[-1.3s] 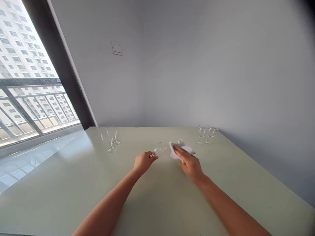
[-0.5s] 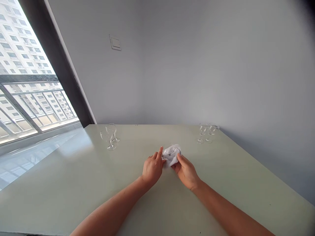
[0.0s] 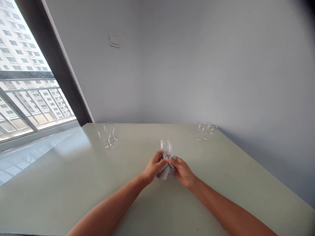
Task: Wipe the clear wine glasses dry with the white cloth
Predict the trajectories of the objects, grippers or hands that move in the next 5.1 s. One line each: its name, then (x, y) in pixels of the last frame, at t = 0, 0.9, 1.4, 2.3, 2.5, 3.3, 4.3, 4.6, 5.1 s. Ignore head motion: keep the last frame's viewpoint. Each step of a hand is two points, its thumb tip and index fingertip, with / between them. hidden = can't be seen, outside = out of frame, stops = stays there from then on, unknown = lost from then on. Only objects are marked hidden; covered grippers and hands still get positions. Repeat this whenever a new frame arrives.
white cloth: (166, 168) (153, 176) (164, 182) (164, 182) (164, 182) (153, 176) (165, 156) (177, 162) (164, 171)
clear wine glass: (166, 150) (146, 148) (157, 157) (193, 132) (192, 131) stops
clear wine glass: (105, 136) (105, 136) (105, 136) (105, 136) (105, 136) (105, 136) (114, 133) (147, 141) (159, 152)
left hand: (168, 160)/(166, 151) (146, 144)/(139, 144) (167, 163)/(156, 150) (164, 164)/(161, 151) (163, 163)/(160, 151) (142, 146)/(140, 143) (121, 136)/(113, 134) (151, 146)/(142, 137) (159, 156)/(158, 145)
right hand: (169, 158)/(166, 160) (162, 186)/(154, 181) (167, 163)/(167, 163) (190, 137)/(190, 140) (189, 137)/(189, 139) (155, 193)/(156, 177) (174, 155)/(172, 159) (185, 148)/(184, 151) (167, 167)/(163, 154)

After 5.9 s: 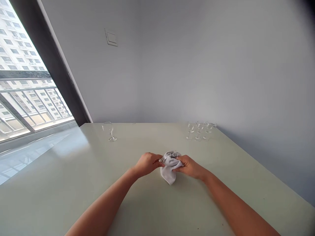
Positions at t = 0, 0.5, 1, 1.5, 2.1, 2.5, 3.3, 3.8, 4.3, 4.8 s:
white cloth: (170, 167) (166, 170) (171, 164) (165, 155) (173, 162) (167, 165) (172, 156) (162, 166) (160, 180) (164, 190)
clear wine glass: (167, 158) (167, 158) (165, 160) (160, 159) (170, 153) (167, 148) (158, 154) (152, 150) (148, 147) (163, 156)
left hand: (164, 164)/(159, 165) (160, 159)/(162, 155) (161, 164)/(158, 168) (158, 161)/(155, 165) (165, 160)/(165, 149) (163, 157)/(164, 149) (164, 156)/(159, 149) (156, 149)/(159, 154) (153, 147)/(144, 140) (171, 164)/(161, 148)
right hand: (174, 171)/(171, 169) (172, 162)/(165, 162) (174, 166)/(168, 164) (165, 174)/(158, 160) (179, 149)/(175, 150) (169, 158)/(164, 153) (169, 162)/(168, 165) (169, 172)/(159, 172) (163, 169)/(163, 177) (166, 158)/(164, 160)

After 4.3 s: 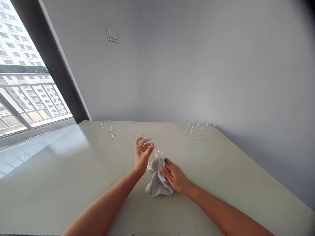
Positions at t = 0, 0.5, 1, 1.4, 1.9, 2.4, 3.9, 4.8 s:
white cloth: (159, 178) (163, 189) (163, 189) (163, 189) (162, 183) (163, 169) (158, 169) (162, 169)
clear wine glass: (148, 146) (163, 155) (182, 132) stops
clear wine glass: (108, 129) (108, 129) (108, 129) (108, 129) (108, 129) (108, 129) (160, 154) (162, 153)
left hand: (152, 145)/(143, 139) (170, 162)/(161, 147) (168, 161)/(169, 161) (166, 160)/(167, 159) (155, 150)/(157, 151) (116, 130)/(105, 130) (157, 155)/(160, 144) (159, 157)/(157, 153)
right hand: (162, 168)/(162, 175) (165, 157)/(163, 158) (178, 137)/(178, 141) (178, 134)/(178, 136) (161, 166)/(169, 168) (167, 151)/(165, 150) (161, 160)/(156, 151) (166, 161)/(161, 153)

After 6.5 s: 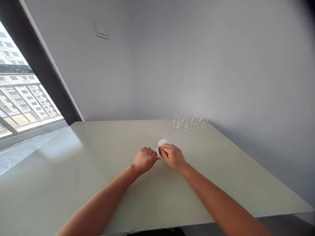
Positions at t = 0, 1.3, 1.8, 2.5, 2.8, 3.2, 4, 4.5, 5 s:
white cloth: (163, 146) (158, 148) (162, 149) (158, 158) (167, 146) (156, 163) (161, 152) (159, 163) (159, 162)
clear wine glass: (160, 151) (161, 142) (164, 138) (151, 144) (145, 143) (150, 142) (142, 143) (150, 142) (147, 140)
left hand: (157, 157)/(153, 160) (159, 155)/(161, 150) (160, 155)/(161, 142) (159, 150)/(158, 145) (151, 143)/(147, 139) (157, 147)/(153, 145) (148, 142)/(147, 143) (154, 144)/(156, 148) (154, 145)/(153, 145)
right hand: (163, 150)/(159, 152) (162, 149)/(159, 144) (163, 147)/(160, 147) (159, 159)/(157, 158) (173, 150)/(171, 150) (157, 163)/(156, 155) (166, 152)/(161, 146) (160, 160)/(159, 162) (160, 159)/(156, 156)

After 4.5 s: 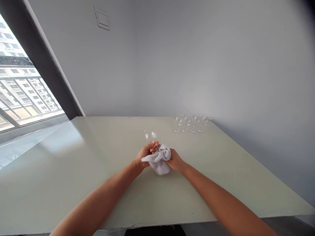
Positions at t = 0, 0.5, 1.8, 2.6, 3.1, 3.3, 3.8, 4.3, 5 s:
white cloth: (159, 160) (159, 159) (156, 172) (156, 172) (153, 164) (160, 159) (154, 125) (153, 168) (154, 155)
clear wine glass: (152, 138) (148, 136) (167, 133) (169, 125) stops
left hand: (155, 141)/(157, 145) (155, 141)/(154, 142) (155, 145)/(153, 141) (153, 144)/(152, 142) (151, 140)/(153, 145) (163, 152)/(163, 150) (152, 122)/(150, 124) (144, 188)/(151, 189) (137, 158)/(141, 162)
right hand: (161, 157)/(160, 159) (161, 156)/(157, 153) (165, 139)/(165, 143) (167, 137)/(167, 139) (158, 161)/(163, 164) (168, 150)/(169, 153) (177, 144)/(176, 143) (170, 150)/(168, 150) (178, 140)/(178, 144)

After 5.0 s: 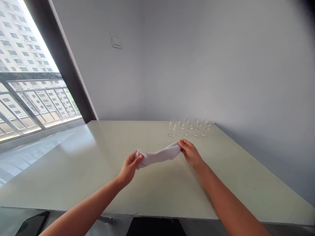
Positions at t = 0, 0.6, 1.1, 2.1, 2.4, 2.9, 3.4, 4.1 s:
white cloth: (158, 155) (159, 153) (157, 145) (157, 150) (158, 169) (156, 154) (129, 134) hidden
left hand: (142, 156)/(145, 160) (140, 146)/(145, 147) (139, 142)/(142, 142) (139, 155)/(145, 153) (148, 168)/(154, 168) (163, 159)/(165, 149) (135, 133)/(134, 130) unknown
right hand: (179, 142)/(180, 146) (184, 143)/(183, 141) (180, 143)/(181, 142) (179, 149)/(178, 150) (184, 152)/(179, 151) (183, 150)/(180, 151) (178, 155)/(176, 157) (177, 157)/(175, 160)

